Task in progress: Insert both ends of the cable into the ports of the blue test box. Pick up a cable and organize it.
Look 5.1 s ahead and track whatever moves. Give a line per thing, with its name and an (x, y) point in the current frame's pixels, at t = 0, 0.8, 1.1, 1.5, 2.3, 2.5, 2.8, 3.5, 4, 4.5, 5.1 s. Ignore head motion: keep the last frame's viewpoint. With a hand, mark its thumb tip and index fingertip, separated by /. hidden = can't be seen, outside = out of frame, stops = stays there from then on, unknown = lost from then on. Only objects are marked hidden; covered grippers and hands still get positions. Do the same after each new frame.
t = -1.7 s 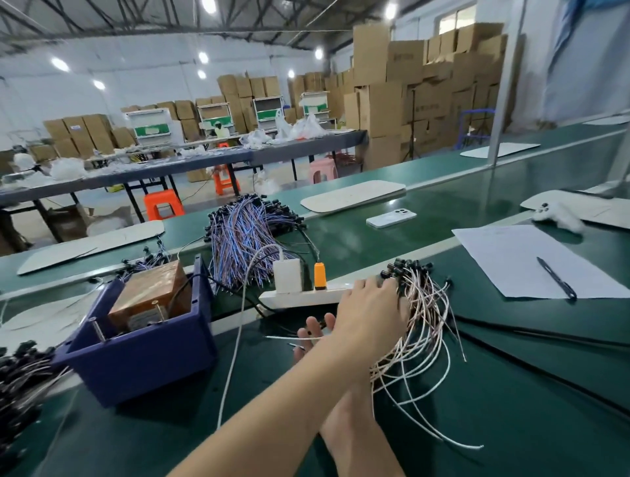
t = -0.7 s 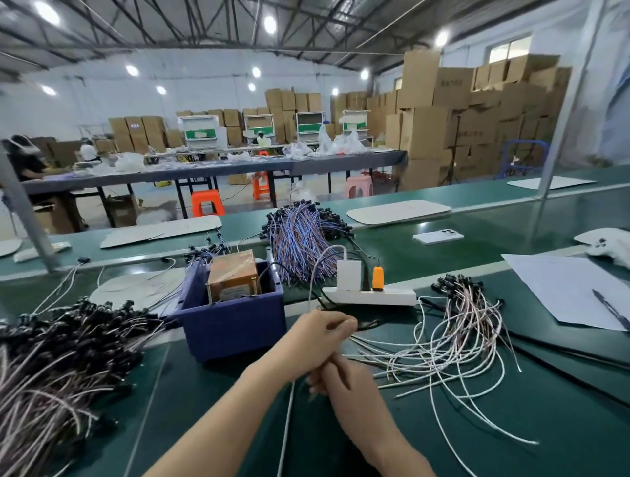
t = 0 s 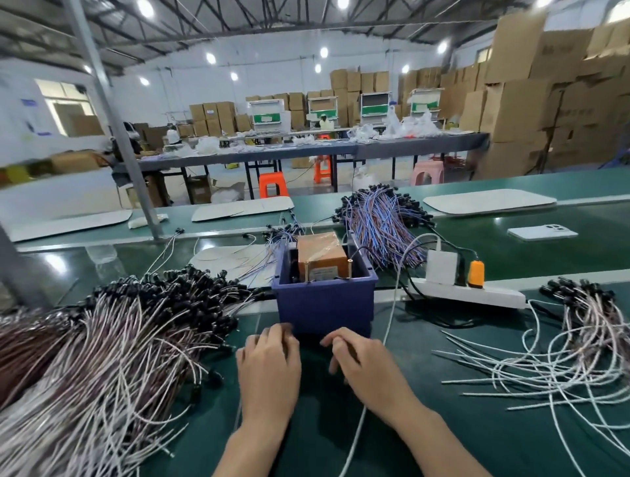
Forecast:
white and brown cable with black lamp: hidden hidden (202, 342) (300, 357) (350, 356) (353, 352) (345, 353) (336, 374) (319, 358) (330, 383) (330, 384)
left hand: (290, 338)/(292, 334) (223, 333)/(211, 317) (236, 327)/(232, 310) (383, 371)/(385, 317) (316, 338)/(328, 326) (328, 340)/(339, 327) (329, 337)/(344, 321) (309, 326)/(317, 297) (237, 330)/(201, 300) (251, 326)/(264, 316) (258, 324)/(272, 318)
right hand: (335, 336)/(319, 345) (375, 321)/(354, 326) (372, 321)/(350, 326) (371, 307)/(340, 304) (396, 314)/(394, 294) (395, 313)/(393, 295) (375, 309)/(357, 309) (326, 347)/(310, 346) (322, 348)/(311, 347) (373, 313)/(354, 319) (381, 321)/(370, 309)

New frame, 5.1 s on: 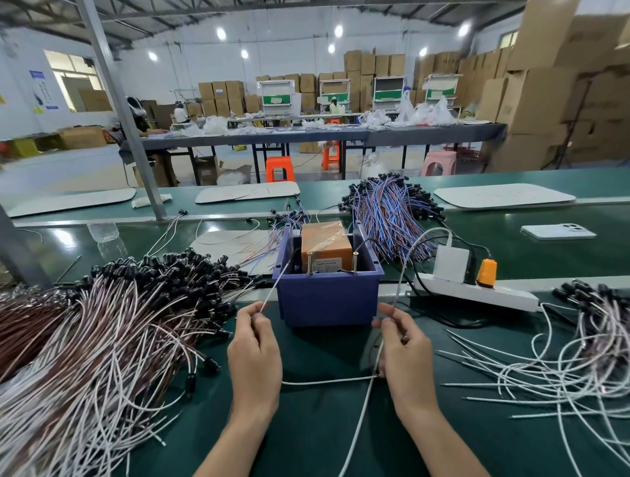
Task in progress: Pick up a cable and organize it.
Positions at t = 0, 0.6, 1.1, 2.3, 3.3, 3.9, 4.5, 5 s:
white and brown cable with black lamp: (330, 381) (332, 384) (325, 378) (326, 369) (325, 370) (336, 367) (483, 355) (563, 318)
left hand: (257, 314)/(272, 310) (256, 314)/(270, 309) (262, 312)/(274, 309) (273, 314)/(287, 313) (266, 314)/(281, 312) (311, 327)/(309, 293) (461, 360)/(459, 356) (575, 305)/(565, 329)
right hand: (386, 318)/(375, 306) (393, 314)/(385, 304) (374, 300)/(372, 293) (366, 291)/(363, 279) (367, 295)/(364, 283) (405, 298)/(392, 319) (613, 294)/(617, 287) outside

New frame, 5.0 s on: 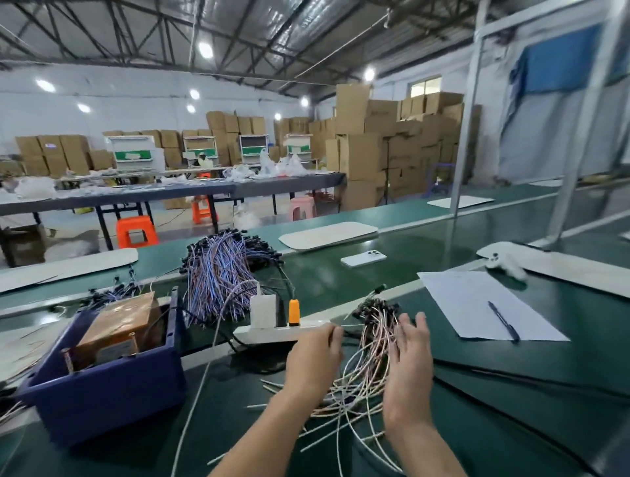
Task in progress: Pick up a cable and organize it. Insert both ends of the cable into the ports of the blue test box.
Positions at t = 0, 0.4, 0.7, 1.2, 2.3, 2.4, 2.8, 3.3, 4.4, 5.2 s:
white and brown cable with black lamp: hidden hidden hidden hidden outside outside (106, 458) (66, 461) outside outside
left hand: (339, 326)/(339, 348) (308, 330)/(315, 336) (100, 421)/(123, 406) outside (77, 429)/(86, 412) (141, 448)/(140, 448) (91, 465)/(90, 468) (49, 453)/(60, 440) outside (17, 453)/(41, 426)
right hand: (404, 323)/(421, 308) (325, 338)/(340, 306) (121, 412)/(101, 390) (83, 455)/(46, 474) (149, 367)/(112, 374) (171, 357)/(137, 380) (205, 352)/(196, 372) (51, 453)/(28, 455) (124, 402)/(108, 397) (145, 391)/(146, 387)

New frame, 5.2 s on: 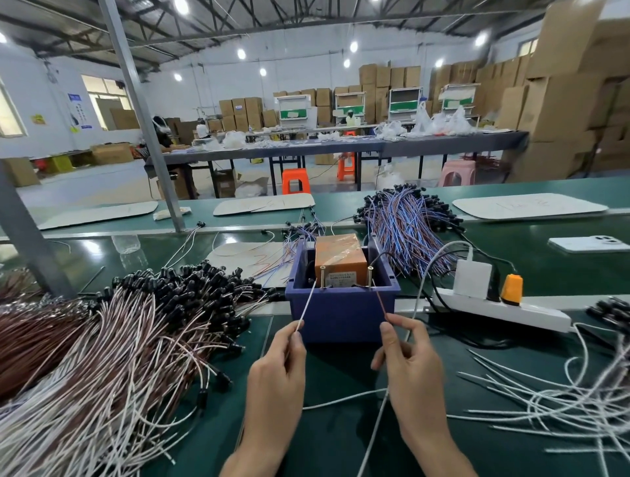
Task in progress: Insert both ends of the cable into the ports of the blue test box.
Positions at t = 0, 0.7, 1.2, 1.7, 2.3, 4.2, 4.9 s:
left hand: (299, 339)/(309, 324) (299, 338)/(309, 325) (298, 339)/(309, 325) (297, 340)/(307, 325) (251, 335)/(252, 318) unknown
right hand: (387, 325)/(383, 321) (386, 326)/(382, 320) (384, 326)/(379, 321) (385, 327)/(379, 322) (421, 324)/(392, 313) unknown

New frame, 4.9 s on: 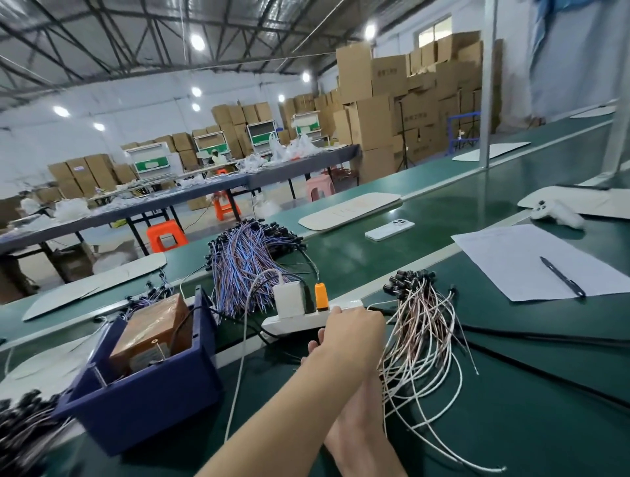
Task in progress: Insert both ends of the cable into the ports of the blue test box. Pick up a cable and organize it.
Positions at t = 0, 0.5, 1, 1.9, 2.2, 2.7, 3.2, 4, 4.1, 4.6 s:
white and brown cable with black lamp: hidden hidden hidden outside outside outside (169, 473) (131, 449) (123, 442) (101, 439)

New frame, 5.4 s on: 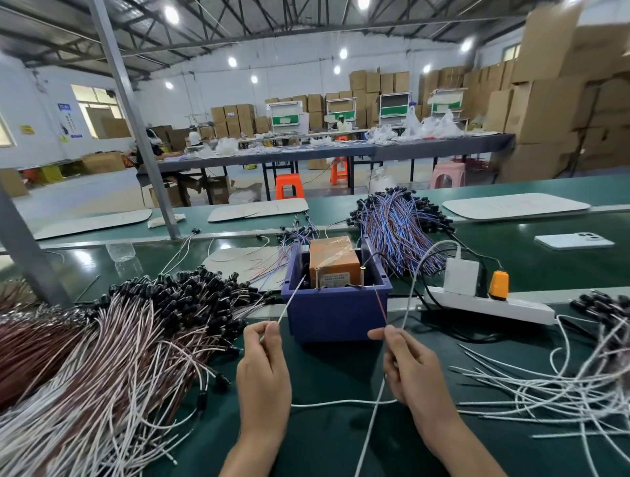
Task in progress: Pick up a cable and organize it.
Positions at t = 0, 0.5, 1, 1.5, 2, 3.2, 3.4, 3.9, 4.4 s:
left hand: (271, 326)/(280, 336) (268, 324)/(277, 337) (271, 324)/(278, 336) (275, 325)/(281, 339) (280, 325)/(286, 338) (280, 325)/(287, 338) (255, 323)/(266, 336) (312, 344)/(312, 315) (391, 402)/(392, 394)
right hand: (388, 326)/(366, 335) (383, 318)/(362, 326) (382, 322)/(361, 330) (381, 323)/(360, 332) (380, 322)/(359, 331) (379, 321)/(358, 332) (379, 323)/(358, 332) (383, 326)/(356, 334) (434, 317)/(412, 332)

